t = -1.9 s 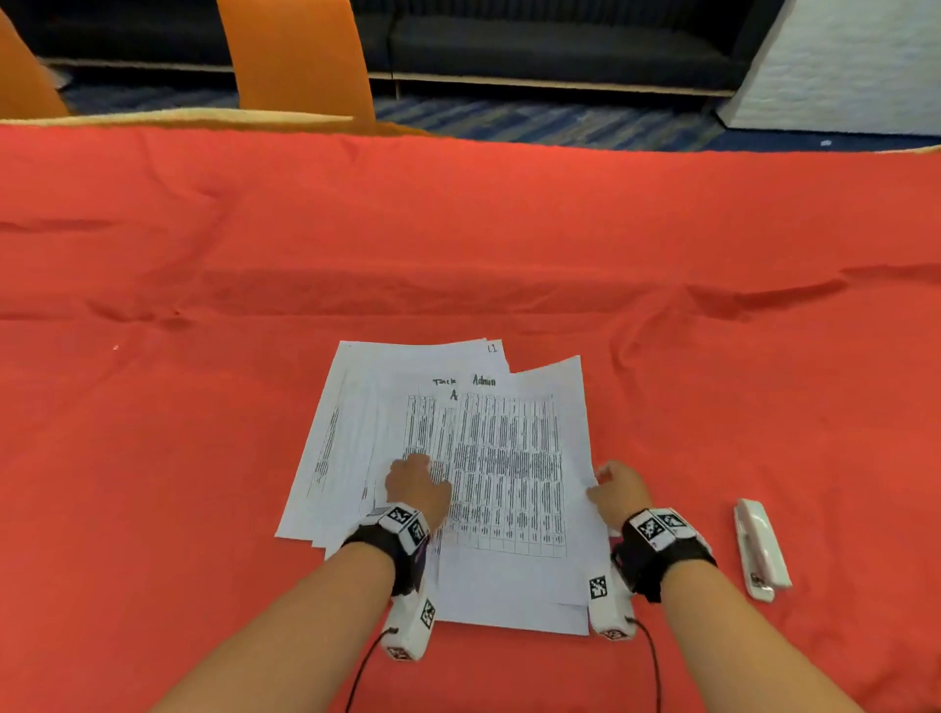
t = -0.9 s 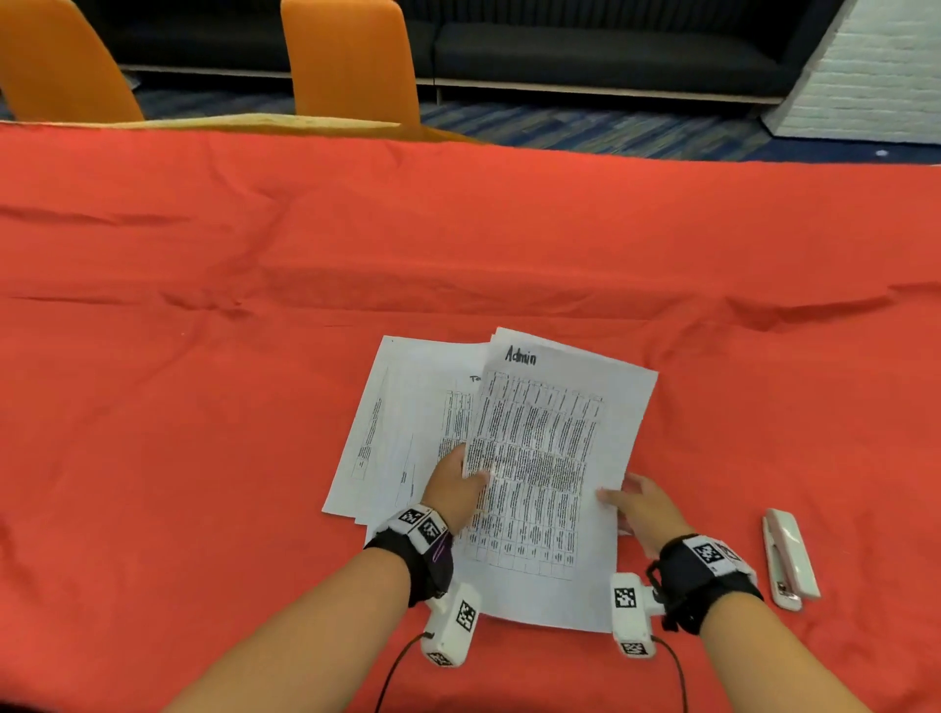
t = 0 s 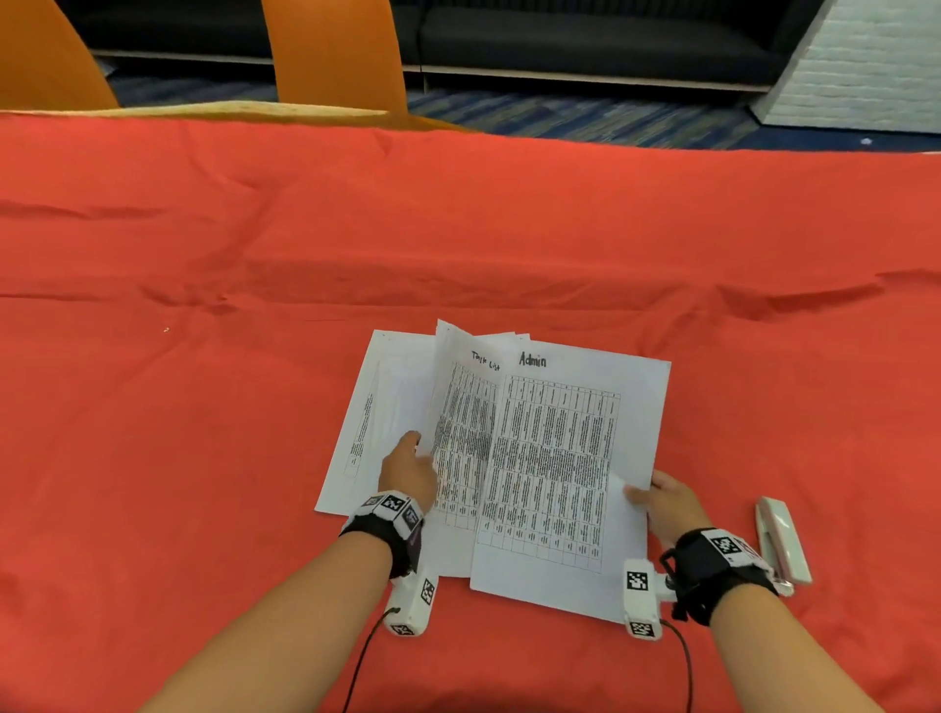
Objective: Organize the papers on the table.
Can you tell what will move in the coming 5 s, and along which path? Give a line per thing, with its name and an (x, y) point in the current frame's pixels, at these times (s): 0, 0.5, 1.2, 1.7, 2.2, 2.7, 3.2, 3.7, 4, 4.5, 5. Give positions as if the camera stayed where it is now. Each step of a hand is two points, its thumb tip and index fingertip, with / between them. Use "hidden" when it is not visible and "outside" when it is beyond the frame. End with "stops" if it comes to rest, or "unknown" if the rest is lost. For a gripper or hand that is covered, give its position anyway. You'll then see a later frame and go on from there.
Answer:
paper stack labeled Admin: (566, 473) (541, 446) (596, 470) (608, 478) (587, 464) (550, 456) (576, 466) (571, 474) (565, 472) (565, 468) (557, 449)
left hand: (422, 455)/(418, 435) (463, 452)/(472, 437) (441, 494)/(400, 462) (414, 478)/(406, 458) (414, 480)/(411, 454) (471, 497)/(477, 458) (428, 480)/(420, 463) (419, 471)/(400, 455) (413, 481)/(402, 457) (417, 481)/(400, 439) (480, 489)/(484, 453)
right hand: (628, 494)/(622, 474) (594, 462)/(607, 445) (638, 508)/(638, 483) (647, 514)/(651, 489) (628, 500)/(627, 473) (601, 468)/(596, 449) (631, 484)/(628, 456) (624, 491)/(625, 466) (618, 491)/(618, 466) (617, 492)/(616, 465) (610, 472)/(616, 450)

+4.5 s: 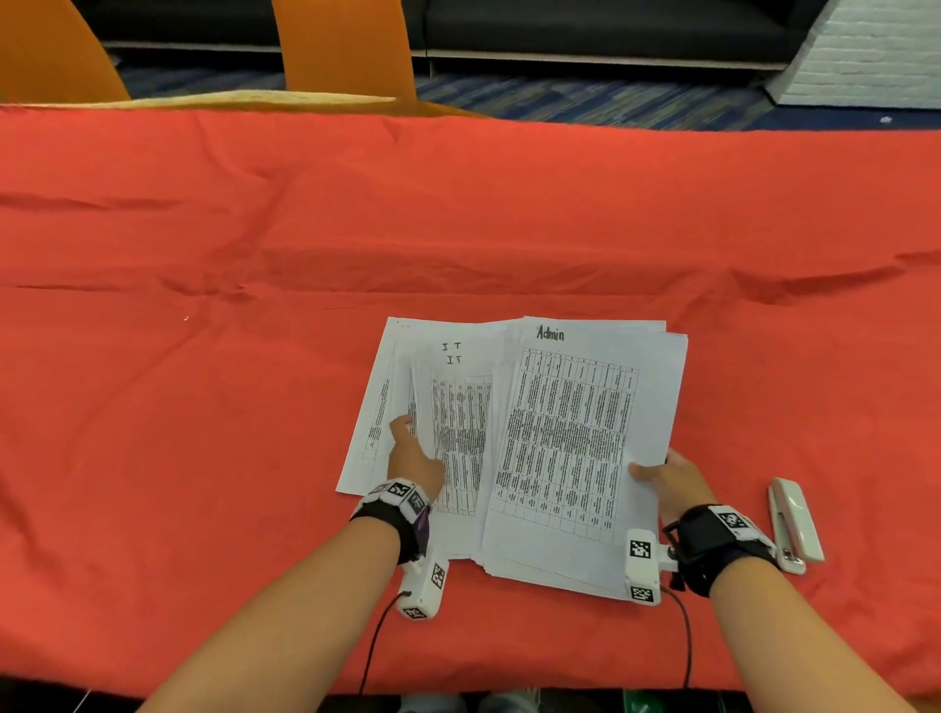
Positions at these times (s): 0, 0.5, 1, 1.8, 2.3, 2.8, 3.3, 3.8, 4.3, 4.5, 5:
paper stack labeled Admin: (579, 450) (571, 431) (549, 355) (497, 389) (497, 361) (493, 378) (504, 379) (492, 385) (446, 318) (474, 317) (504, 402)
left hand: (434, 463)/(417, 422) (497, 469)/(500, 435) (475, 393)/(466, 372) (445, 364)/(417, 338) (438, 332)/(422, 315) (394, 332)/(406, 325) (344, 323)/(407, 336) (420, 343)/(416, 320) (373, 308)/(354, 318) (392, 323)/(356, 340) (396, 401)/(393, 378)
right hand: (631, 472)/(630, 447) (624, 452)/(630, 431) (597, 403)/(601, 371) (547, 384)/(557, 351) (545, 346)/(553, 313) (540, 366)/(539, 346) (549, 350)/(551, 336) (541, 356)/(546, 325) (563, 403)/(569, 392) (578, 394)/(581, 372) (603, 402)/(606, 383)

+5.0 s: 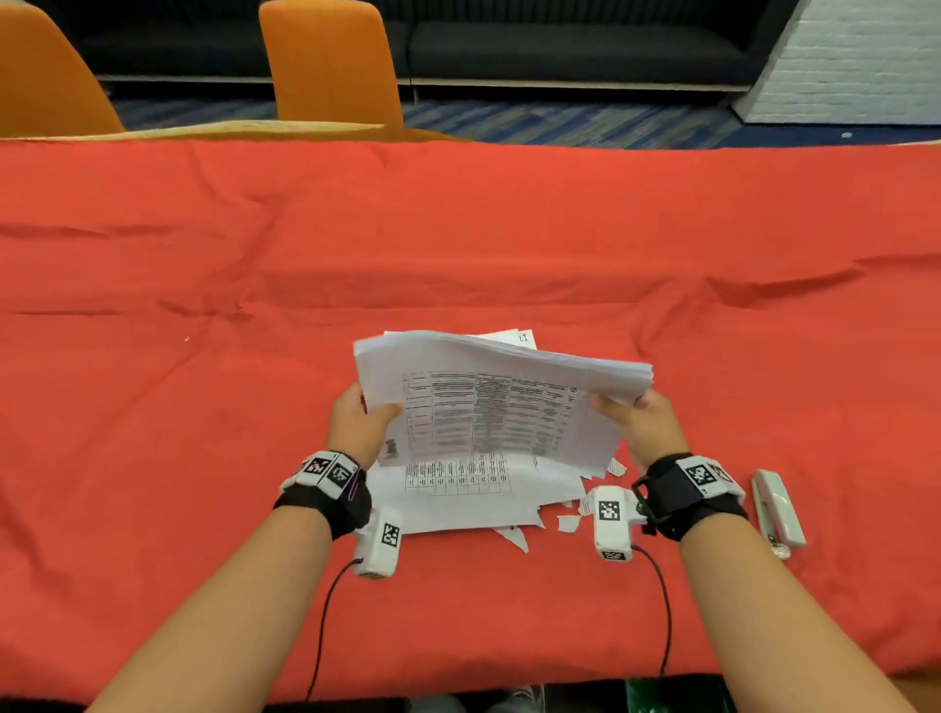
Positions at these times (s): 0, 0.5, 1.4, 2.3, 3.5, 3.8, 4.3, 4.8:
paper stack labeled Admin: (500, 404) (489, 407) (501, 356) (481, 386) (608, 455) (622, 450) (627, 439) (620, 433)
paper stack labeled IT: (463, 482) (463, 482) (463, 482) (463, 482) (448, 417) (459, 414) (464, 418) (471, 423)
left hand: (398, 406)/(393, 386) (402, 411)/(393, 390) (466, 318)/(459, 317) (430, 384)/(421, 366) (427, 456)/(387, 439) (408, 432)/(391, 418) (369, 426)/(382, 397) (401, 443)/(392, 438)
right hand: (592, 401)/(594, 383) (565, 419)/(568, 398) (510, 325)/(511, 321) (527, 397)/(527, 389) (652, 451)/(661, 447) (668, 446)/(674, 442) (672, 435)/(678, 431) (662, 430)/(668, 425)

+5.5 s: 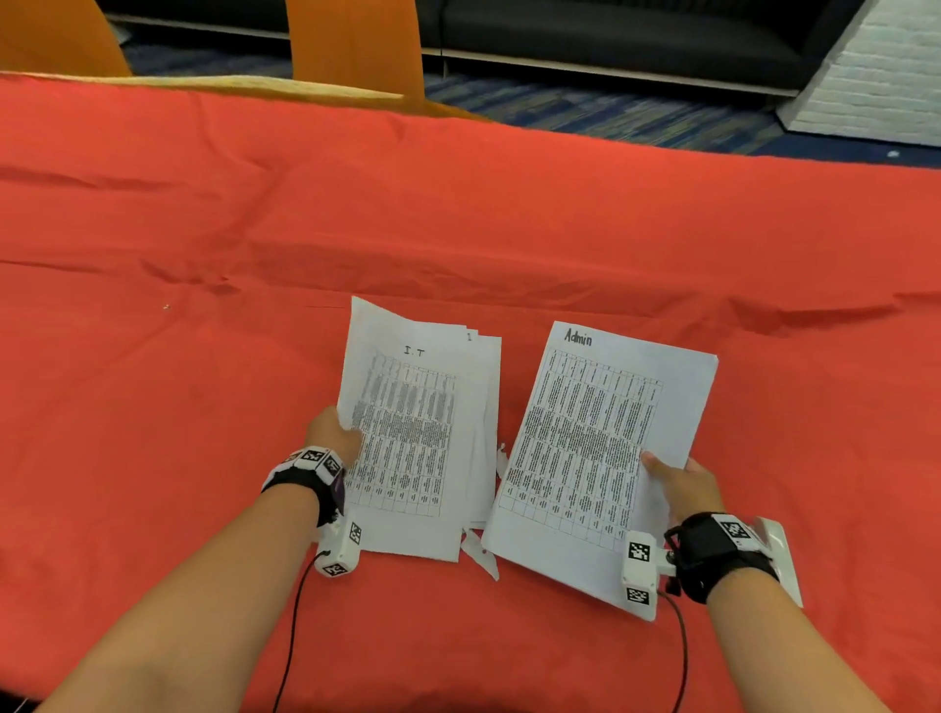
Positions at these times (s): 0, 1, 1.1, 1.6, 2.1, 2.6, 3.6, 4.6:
paper stack labeled Admin: (597, 456) (587, 458) (586, 458) (556, 404) (511, 401) (507, 360) (470, 392) (484, 344)
paper stack labeled IT: (416, 431) (396, 419) (392, 407) (405, 396) (406, 391) (392, 325) hidden hidden
left hand: (352, 433)/(347, 418) (328, 410)/(326, 395) (325, 402)/(323, 388) (367, 416)/(360, 393) (411, 390)/(404, 380) (418, 392)/(410, 376) (419, 378)/(403, 349) (359, 361)/(359, 344)
right hand: (647, 453)/(652, 448) (635, 458)/(641, 452) (633, 455)/(641, 449) (592, 405)/(600, 396) (561, 389)/(585, 378) (549, 382)/(554, 362) (513, 390)/(525, 363) (577, 397)/(580, 375)

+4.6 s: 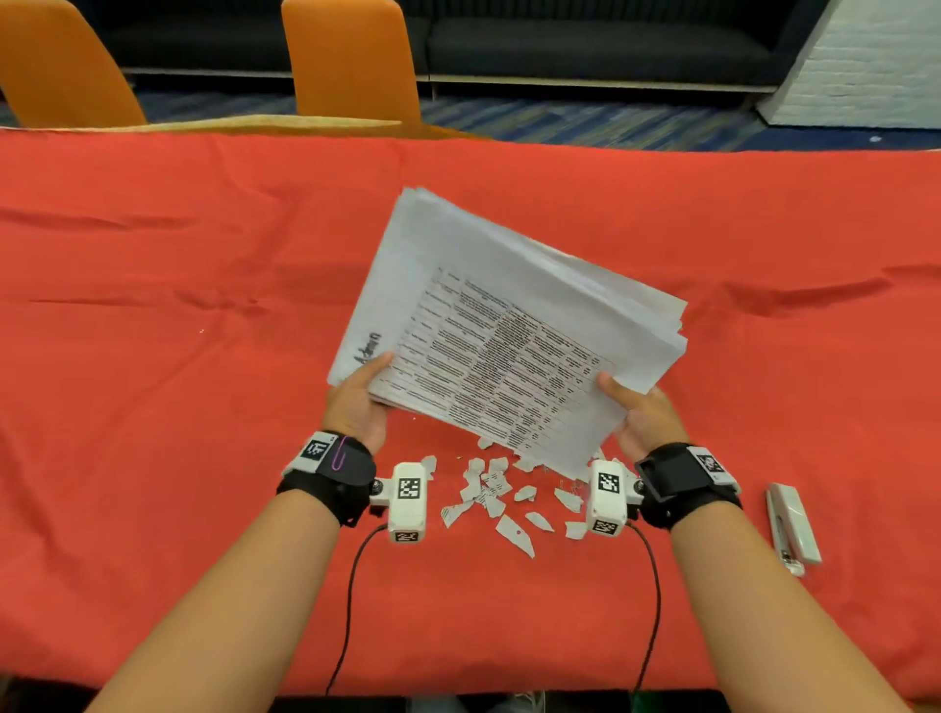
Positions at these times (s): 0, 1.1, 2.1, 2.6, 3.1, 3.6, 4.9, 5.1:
paper stack labeled Admin: (507, 335) (507, 410) (505, 409) (504, 417) (504, 411) (498, 410) (496, 399) (507, 394)
left hand: (397, 358)/(395, 344) (420, 411)/(403, 393) (422, 402)/(407, 390) (420, 415)/(405, 393) (423, 414)/(408, 396) (383, 375)/(386, 400) (433, 386)/(428, 381) (450, 386)/(453, 377)
right hand: (596, 376)/(595, 358) (584, 391)/(586, 377) (609, 356)/(613, 367) (586, 416)/(591, 393) (570, 418)/(582, 399) (567, 415)/(578, 396) (534, 354)/(565, 302) (465, 386)/(456, 345)

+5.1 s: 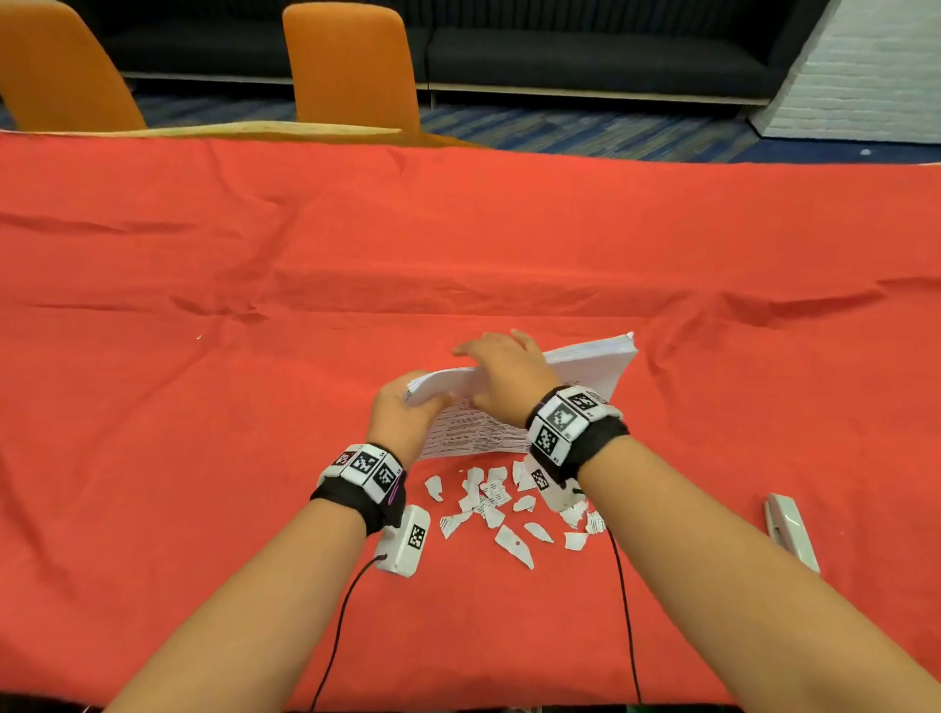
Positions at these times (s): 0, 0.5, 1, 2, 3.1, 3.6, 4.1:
paper stack labeled Admin: (507, 404) (529, 346) (521, 379) (518, 388) (517, 394) (522, 371) (511, 503)
left hand: (451, 396)/(454, 387) (452, 329)/(445, 316) (457, 336)/(456, 323) (441, 354)/(445, 351) (450, 364)/(454, 341) (446, 327)/(459, 309) (443, 408)/(438, 404)
right hand: (465, 395)/(456, 355) (579, 304)/(586, 309) (562, 382)/(568, 360) (569, 392)/(566, 364) (563, 389)/(557, 362) (578, 356)/(569, 340) (561, 438)/(553, 428)

